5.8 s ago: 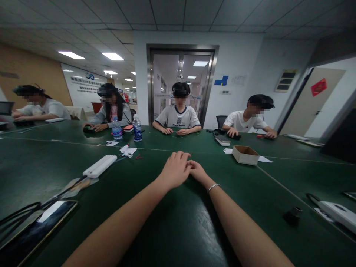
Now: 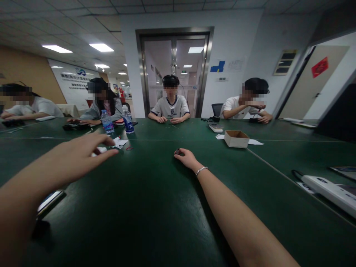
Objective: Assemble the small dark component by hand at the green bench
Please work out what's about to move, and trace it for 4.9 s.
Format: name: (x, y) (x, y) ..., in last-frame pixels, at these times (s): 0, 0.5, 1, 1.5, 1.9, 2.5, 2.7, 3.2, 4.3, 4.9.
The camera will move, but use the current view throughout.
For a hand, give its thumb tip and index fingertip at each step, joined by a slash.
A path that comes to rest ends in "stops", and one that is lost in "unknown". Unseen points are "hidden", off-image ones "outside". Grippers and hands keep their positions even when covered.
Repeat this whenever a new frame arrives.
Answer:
left hand: (124, 148)/(119, 144) (181, 149)/(184, 147) (175, 154)/(175, 152) (175, 150)/(175, 153) (173, 149)/(174, 154) (173, 149)/(174, 154) (173, 149)/(174, 155) (177, 152)/(176, 152) (175, 151)/(177, 150) (176, 153)/(173, 146)
right hand: (175, 155)/(174, 154) (178, 154)/(177, 152) (179, 157)/(177, 153) (180, 153)/(178, 150) (180, 155)/(179, 150) (180, 155)/(179, 150) (180, 155)/(179, 150) (181, 151)/(180, 151) stops

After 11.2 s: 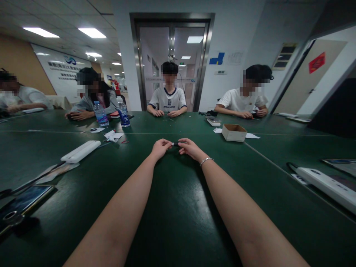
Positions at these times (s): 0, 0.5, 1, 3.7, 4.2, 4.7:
small black component with metal ring: (176, 145) (177, 144) (177, 145) (269, 185) (283, 194) (301, 207)
small black component with metal ring: (13, 220) (13, 220) (13, 220) hidden hidden (158, 149)
right hand: (179, 144)/(179, 142) (179, 143)/(178, 143) (179, 143)/(178, 143) (273, 181)/(263, 177) unknown

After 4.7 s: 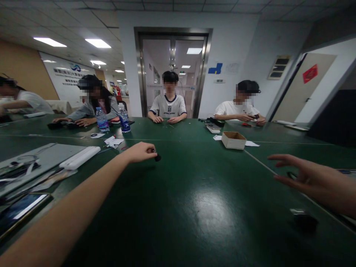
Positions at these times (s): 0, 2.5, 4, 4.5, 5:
small black component with metal ring: (304, 221) hidden hidden (323, 235) (323, 235)
small black component with metal ring: (157, 157) (166, 156) (165, 157) (165, 149) (174, 151)
left hand: (157, 155)/(154, 155) (164, 153)/(163, 155) (164, 153)/(163, 156) unknown

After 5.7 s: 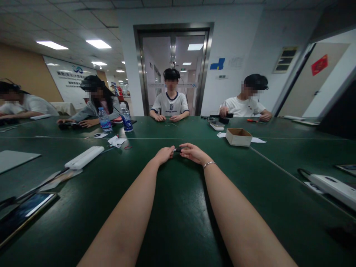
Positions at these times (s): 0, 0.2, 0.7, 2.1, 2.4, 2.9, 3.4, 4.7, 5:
left hand: (175, 146)/(173, 156) (175, 146)/(171, 156) (175, 146)/(171, 156) (174, 148)/(174, 151) (173, 147)/(173, 152) (170, 146)/(171, 151) (173, 147)/(173, 148) stops

